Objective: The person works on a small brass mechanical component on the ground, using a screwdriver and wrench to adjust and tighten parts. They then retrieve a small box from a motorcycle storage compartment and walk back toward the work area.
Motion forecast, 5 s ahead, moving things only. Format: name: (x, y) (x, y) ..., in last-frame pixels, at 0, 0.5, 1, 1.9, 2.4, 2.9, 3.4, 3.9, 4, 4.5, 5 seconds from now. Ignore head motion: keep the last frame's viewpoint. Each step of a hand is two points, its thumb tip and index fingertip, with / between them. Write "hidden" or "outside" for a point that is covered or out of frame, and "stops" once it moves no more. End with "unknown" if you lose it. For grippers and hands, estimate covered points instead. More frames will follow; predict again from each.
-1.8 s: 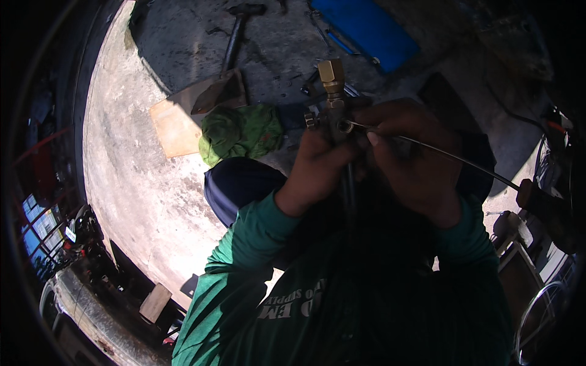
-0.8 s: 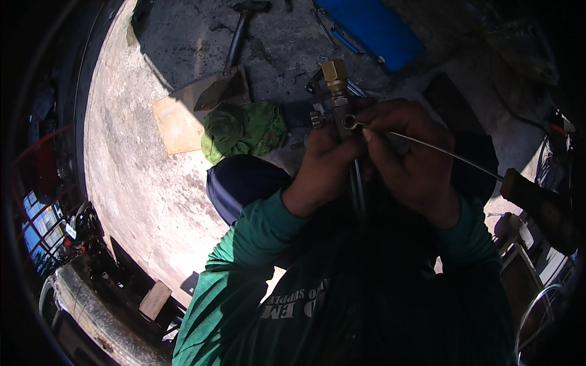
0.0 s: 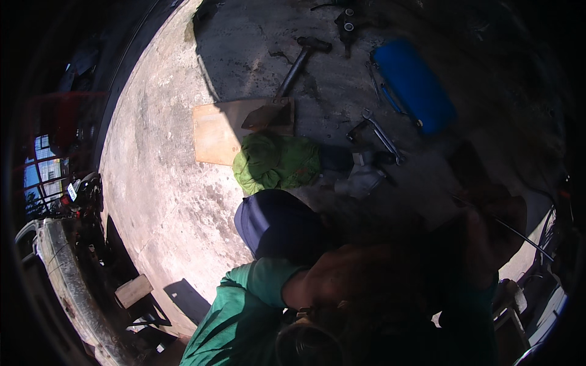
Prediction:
brass cutting torch with steel tubes: (316, 325) (334, 206) (308, 169) (319, 154) (315, 157) (306, 157) (308, 154) (317, 162) stops
long screwdriver with black handle: (540, 251) (419, 172) (387, 158) stops
small brass valve stem: hidden hidden hidden hidden hidden hidden (344, 116) (377, 109) (383, 115) (388, 121) (391, 125)
left hand: (387, 310)/(403, 285) (360, 175)/(350, 142) (286, 130)/(304, 128) (325, 150)/(317, 143) (322, 158)/(314, 150) (316, 157)/(308, 153) (315, 161)/(302, 155) (310, 141)/(304, 133) (321, 138)/(320, 132) (330, 133)/(331, 132) (349, 142)/(354, 132)
right hand: (471, 214)/(489, 204) (480, 188)/(480, 167) (418, 183)/(412, 182) (409, 159)/(411, 153) (376, 120)/(375, 115) (369, 108)/(369, 101) (351, 120)/(348, 118) (379, 113)/(374, 107) (386, 122)/(380, 111) (393, 122)/(381, 113) (395, 125)/(384, 110)

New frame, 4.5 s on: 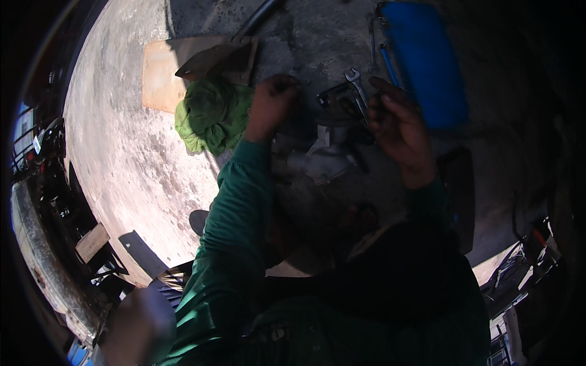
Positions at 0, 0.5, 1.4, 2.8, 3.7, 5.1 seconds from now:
small brass valve stem: (380, 95) (385, 104) (343, 119) (342, 129) (346, 121) hidden
left hand: (297, 90)/(299, 88) (315, 114)/(327, 100) (323, 122)/(332, 109) (325, 120)/(336, 110) (326, 119)/(336, 106) (315, 119)/(324, 105)
right hand: (387, 98)/(373, 81) (391, 107)/(380, 81) (360, 124)/(350, 109) (355, 145)/(349, 131) (362, 130)/(359, 115) (409, 195)/(400, 185)

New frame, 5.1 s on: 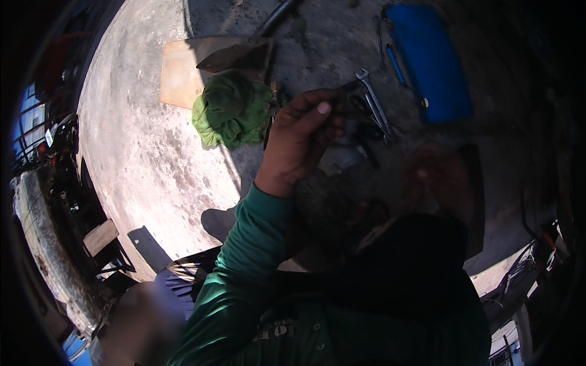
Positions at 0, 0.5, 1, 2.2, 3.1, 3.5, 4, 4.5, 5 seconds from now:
small brass valve stem: hidden (367, 119) (370, 118) (375, 129) stops
left hand: (325, 106)/(334, 95) (349, 120)/(355, 106) (350, 120)/(356, 107) (363, 138)/(366, 127) (369, 139)/(371, 139) (367, 137)/(371, 139) stops
right hand: (416, 179)/(408, 170) (382, 126)/(376, 111) (385, 123)/(379, 111) (387, 126)/(379, 120) (383, 123)/(373, 123) (382, 123)/(373, 120) (380, 129)/(375, 126) (380, 132)/(374, 126) (377, 135)/(372, 128)

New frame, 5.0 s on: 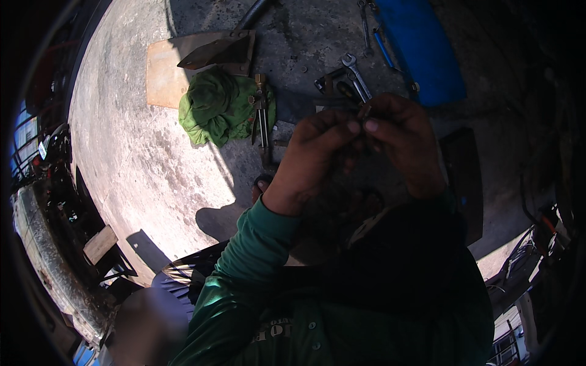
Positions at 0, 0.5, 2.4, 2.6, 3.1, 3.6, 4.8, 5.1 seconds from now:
small brass valve stem: (364, 113) (365, 116) (353, 122) (354, 123) (355, 122) (356, 121) (376, 116) (371, 111)
left hand: (352, 124)/(362, 125) (354, 127)/(359, 127) (341, 123)/(338, 120) (341, 124)/(339, 121) (346, 126)/(344, 118) (340, 124)/(338, 113) (343, 117)/(342, 110) (350, 126)/(349, 116)
right hand: (366, 122)/(360, 115) (365, 125)/(363, 115) (359, 126)/(359, 113) (362, 129)/(363, 117) (363, 128)/(364, 121) (359, 126)/(360, 117) (383, 117)/(380, 102) (379, 112)/(375, 100)

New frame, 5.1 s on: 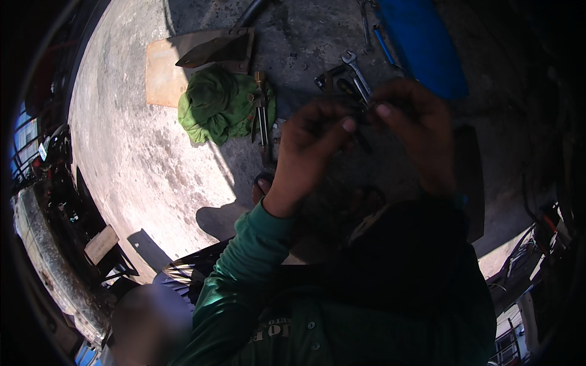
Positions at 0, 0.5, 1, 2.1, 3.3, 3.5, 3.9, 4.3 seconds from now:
small brass valve stem: (372, 108) (371, 107) (369, 104) (449, 74) (486, 43) (494, 45) (495, 43) (515, 39)
left hand: (350, 124)/(349, 113) (355, 125)/(351, 112) (352, 121)/(348, 110) (342, 13)/(342, 7) (478, 42)/(471, 28) (480, 41)/(476, 28) (476, 32)/(478, 17) (500, 33)/outside
right hand: (380, 109)/(375, 97) (377, 108)/(370, 90) (376, 105)/(367, 93) (469, 90)/(469, 85) (500, 48)/(487, 36) (509, 54)/(496, 45) (511, 51)/(497, 46) (536, 53)/(514, 42)

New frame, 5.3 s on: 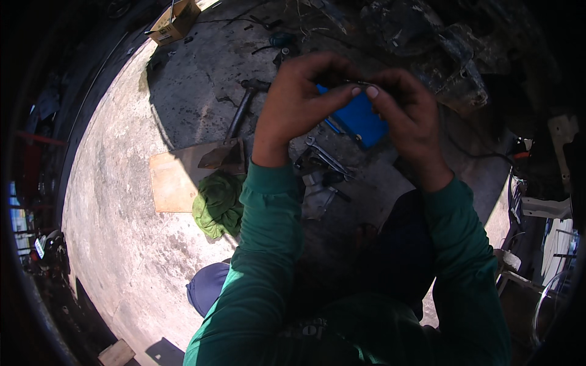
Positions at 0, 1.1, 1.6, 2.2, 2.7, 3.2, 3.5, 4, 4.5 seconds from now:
small brass valve stem: (363, 85) (367, 83) (366, 83) (364, 84) (362, 151) (372, 149) hidden hidden hidden
left hand: (353, 92)/(351, 74) (354, 89)/(353, 74) (353, 90)/(351, 72) (346, 87)/(342, 72) (285, 112)/(281, 115) (304, 111)/(299, 106) (285, 105)/(282, 110) (305, 46)/(298, 57) (285, 168)/(295, 146)
right hand: (372, 89)/(370, 83) (376, 88)/(373, 81) (375, 89)/(374, 81) (375, 90)/(372, 79) (374, 177)/(360, 149) (380, 173)/(364, 152) (356, 162)/(345, 153) (372, 174)/(370, 169) (435, 247)/(439, 239)

